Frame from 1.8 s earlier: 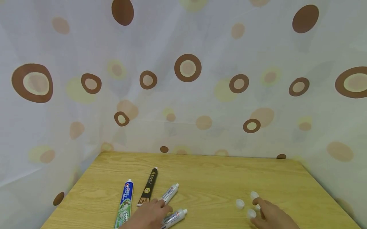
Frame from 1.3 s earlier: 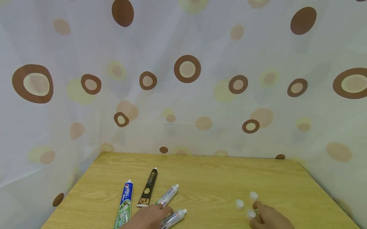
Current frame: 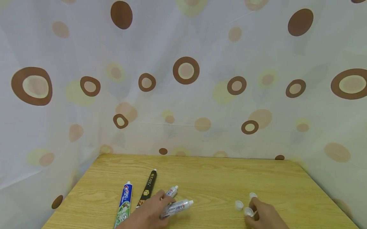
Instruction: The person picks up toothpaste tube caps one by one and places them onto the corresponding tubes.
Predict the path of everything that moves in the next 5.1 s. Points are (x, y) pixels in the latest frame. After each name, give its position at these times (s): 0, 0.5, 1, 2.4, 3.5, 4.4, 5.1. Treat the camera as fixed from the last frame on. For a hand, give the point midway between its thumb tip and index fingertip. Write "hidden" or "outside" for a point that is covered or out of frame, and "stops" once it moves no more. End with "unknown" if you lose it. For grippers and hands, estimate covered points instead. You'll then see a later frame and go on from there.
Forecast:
white and green toothpaste tube: (172, 209) (176, 200) (181, 194) (190, 196) stops
white toothpaste cap: (248, 211) (243, 208) (233, 201) (218, 193) (215, 197) stops
left hand: (178, 207) (182, 197) (189, 190) (196, 196) stops
right hand: (249, 210) (242, 207) (232, 199) (219, 188) (216, 191) stops

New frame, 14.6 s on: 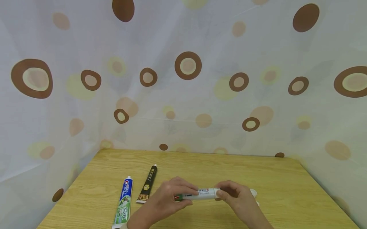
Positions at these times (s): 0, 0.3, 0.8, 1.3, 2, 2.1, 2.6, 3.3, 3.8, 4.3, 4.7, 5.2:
white and green toothpaste tube: (195, 195) (195, 194) (195, 195) (195, 195) (196, 197) (196, 198) (196, 200) (193, 209) (192, 214) (188, 214) stops
white toothpaste cap: (217, 193) (217, 191) (217, 193) (217, 194) (218, 195) (218, 195) (216, 200) (214, 208) stops
left hand: (200, 195) (200, 194) (200, 196) (200, 196) (201, 198) (201, 198) (200, 200) (199, 207) (199, 213) (196, 206) (184, 190) (177, 189)
right hand: (218, 185) (218, 184) (218, 187) (218, 187) (221, 188) (223, 186) (239, 178) (238, 183) (237, 189) (236, 191) (235, 192) (236, 196)

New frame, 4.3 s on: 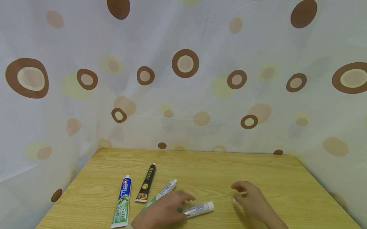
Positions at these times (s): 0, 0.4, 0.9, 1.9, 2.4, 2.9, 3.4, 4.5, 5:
white and green toothpaste tube: (161, 195) (161, 195) (167, 192) (167, 193) (168, 193) (170, 191) (173, 187) (179, 190) (181, 187)
left hand: (195, 204) (183, 188) (176, 187) (176, 190) (176, 190) (177, 187) (181, 182) (186, 187) (191, 183)
right hand: (235, 189) (234, 190) (235, 193) (236, 198) (235, 198) (236, 196) (236, 196) (234, 195) (233, 193)

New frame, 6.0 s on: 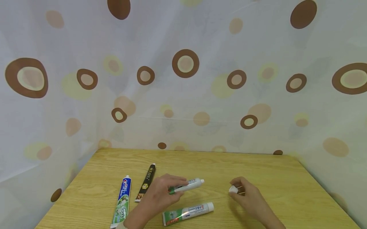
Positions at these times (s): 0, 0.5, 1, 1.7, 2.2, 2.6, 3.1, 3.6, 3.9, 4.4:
white and green toothpaste tube: (184, 188) (188, 188) (190, 190) (192, 192) stops
white toothpaste cap: (233, 190) (233, 187) (228, 187) (218, 190) stops
left hand: (190, 185) (192, 187) (194, 191) (195, 194) (197, 197) stops
right hand: (232, 185) (232, 185) (227, 183) (220, 187) stops

